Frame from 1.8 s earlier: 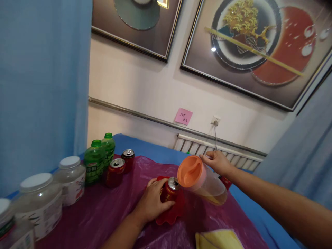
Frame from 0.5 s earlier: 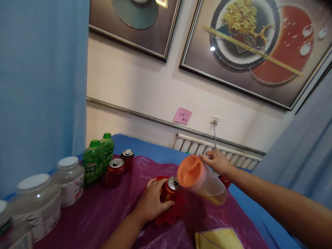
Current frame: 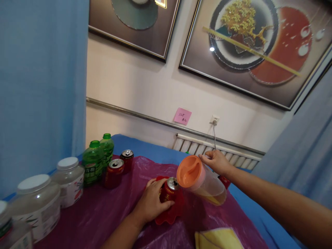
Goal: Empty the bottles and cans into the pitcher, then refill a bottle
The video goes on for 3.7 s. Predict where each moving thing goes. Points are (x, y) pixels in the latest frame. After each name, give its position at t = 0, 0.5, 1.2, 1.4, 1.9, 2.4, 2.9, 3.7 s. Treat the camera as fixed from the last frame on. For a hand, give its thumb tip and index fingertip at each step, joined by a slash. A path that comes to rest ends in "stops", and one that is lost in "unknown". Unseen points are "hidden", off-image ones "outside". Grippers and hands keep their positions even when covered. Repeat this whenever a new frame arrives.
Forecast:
red can with gold lettering: (169, 191) (169, 191) (169, 191) (169, 191) (169, 191) (169, 188) (170, 188) (176, 193)
left hand: (170, 204)/(170, 181) (170, 204)/(170, 181) (170, 204)/(170, 181) (170, 204)/(170, 181) (170, 204)/(170, 181) (168, 196)/(167, 178) (170, 197)/(168, 179) (172, 202)/(171, 178)
right hand: (199, 156)/(211, 162) (199, 156)/(211, 162) (199, 157)/(211, 163) (199, 157)/(212, 163) (204, 159)/(214, 167) (219, 166)/(221, 177) (225, 171)/(222, 178) (174, 202)/(176, 179)

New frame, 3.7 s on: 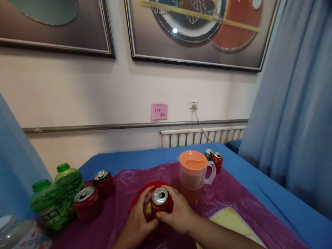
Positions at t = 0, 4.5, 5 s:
red can with gold lettering: (161, 203) (226, 172) (226, 172)
red cola can: (88, 204) (99, 210) (139, 199)
left hand: (159, 215)/(155, 188) (116, 201)/(99, 198) (152, 196)/(137, 185)

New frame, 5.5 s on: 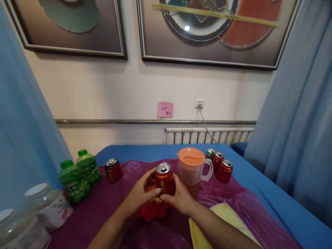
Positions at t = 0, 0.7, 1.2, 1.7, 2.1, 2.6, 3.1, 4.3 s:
clear pitcher with orange lid: (190, 171) (190, 171) (188, 170) (186, 170) (184, 170) (181, 170) stops
red cola can: (165, 181) (152, 178) (155, 179) (152, 180) (152, 182) (152, 183) stops
left hand: (162, 188)/(161, 169) (156, 184)/(151, 170) (155, 187)/(151, 173) (153, 188)/(149, 174) (154, 191)/(150, 177) (154, 194)/(151, 177) stops
right hand: (159, 199)/(164, 177) (202, 181)/(204, 172) unknown

